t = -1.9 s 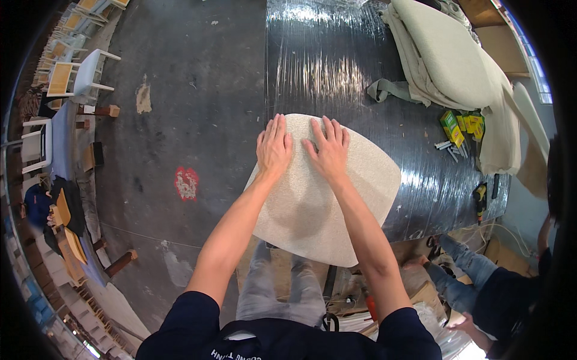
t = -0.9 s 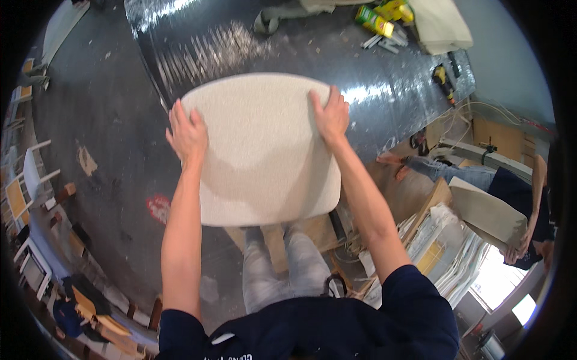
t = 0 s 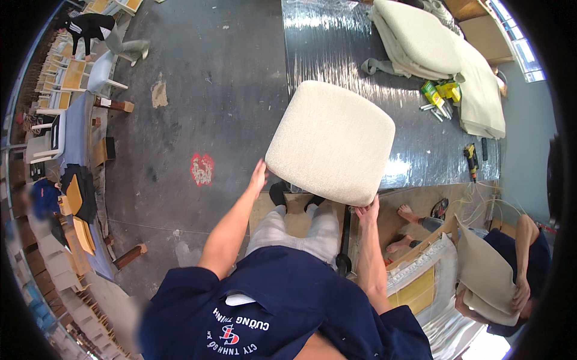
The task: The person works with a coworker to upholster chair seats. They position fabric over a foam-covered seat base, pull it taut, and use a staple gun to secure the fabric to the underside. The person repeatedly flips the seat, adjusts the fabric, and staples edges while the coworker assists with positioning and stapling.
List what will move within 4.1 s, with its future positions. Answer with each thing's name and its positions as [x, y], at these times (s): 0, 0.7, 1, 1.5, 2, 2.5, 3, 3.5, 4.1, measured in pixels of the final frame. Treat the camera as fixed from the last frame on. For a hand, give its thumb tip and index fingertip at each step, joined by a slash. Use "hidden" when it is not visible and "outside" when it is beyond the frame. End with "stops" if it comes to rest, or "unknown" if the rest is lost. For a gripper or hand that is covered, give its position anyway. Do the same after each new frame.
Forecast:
beige upholstered seat with plywood underside: [331, 142] [413, 78] [456, 80] [501, 72] [418, 117] [485, 6] [440, 33] stops
left hand: [264, 165]/[265, 163] [315, 64]/[307, 45] [300, 87]/[307, 88] [319, 100]/[313, 90] [341, 145]/[343, 130] outside [369, 47]/[363, 46] [410, 49]/[396, 48] [403, 41]/[391, 40]
right hand: [372, 197]/[371, 197] [431, 110]/[446, 103] [450, 111]/[441, 102] [471, 120]/[457, 110] [433, 121]/[426, 120] [499, 72]/[492, 66] [440, 60]/[435, 60] [441, 63]/[439, 73] [442, 62]/[436, 70]

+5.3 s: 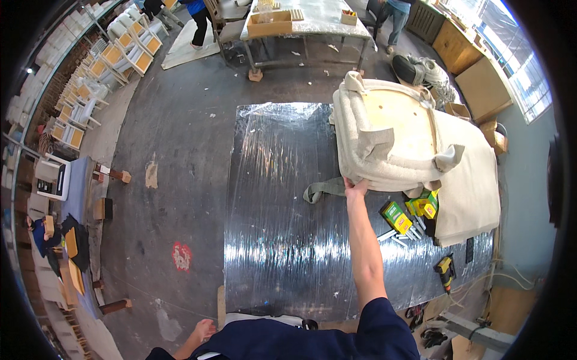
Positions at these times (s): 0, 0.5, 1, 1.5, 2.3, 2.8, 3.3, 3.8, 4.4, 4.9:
beige upholstered seat with plywood underside: [397, 128] [393, 149] stops
left hand: [211, 320]/[213, 320] [255, 274]/[224, 263] [248, 269]/[217, 259] [228, 273]/[238, 274] [233, 286]/[245, 284] [229, 300]/[240, 302] [235, 300]/[243, 297] [222, 300]/[229, 301] [245, 319]/[243, 311] outside
right hand: [369, 173]/[363, 174] [308, 281]/[344, 266] [300, 284]/[335, 264] [283, 301]/[285, 298] [290, 310]/[291, 302] [309, 314]/[306, 307] [321, 313]/[315, 303] [265, 325]/[267, 324] outside outside

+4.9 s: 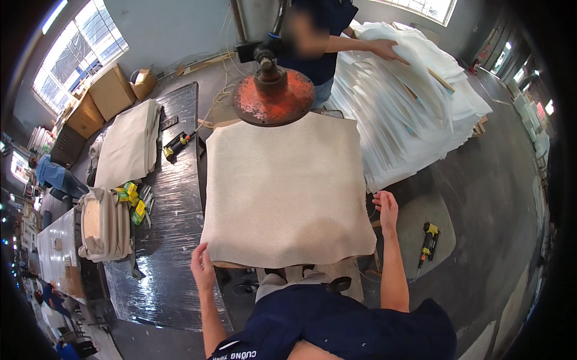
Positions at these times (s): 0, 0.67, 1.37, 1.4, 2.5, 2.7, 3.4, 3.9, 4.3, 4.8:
plywood seat base with white foam: [431, 76] [350, 125] [251, 190] [253, 190] [253, 175] [264, 171] [263, 169] [260, 169] [262, 171] [268, 183]
left hand: [206, 252]/[206, 245] [230, 215]/[228, 203] [239, 228]/[235, 224] [241, 228]/[235, 224] [233, 231]/[231, 228] [239, 232]/[235, 226] [228, 211]/[215, 206] [227, 211]/[219, 207] [228, 208]/[210, 203] [232, 202]/[214, 198]
right hand: [382, 194]/[377, 195] [397, 185]/[385, 176] [370, 198]/[369, 191] [370, 200]/[369, 193] [359, 207]/[359, 200] [362, 208]/[362, 202] [357, 184]/[367, 180] [361, 184]/[371, 180] [359, 180]/[372, 180] [359, 181]/[375, 175]

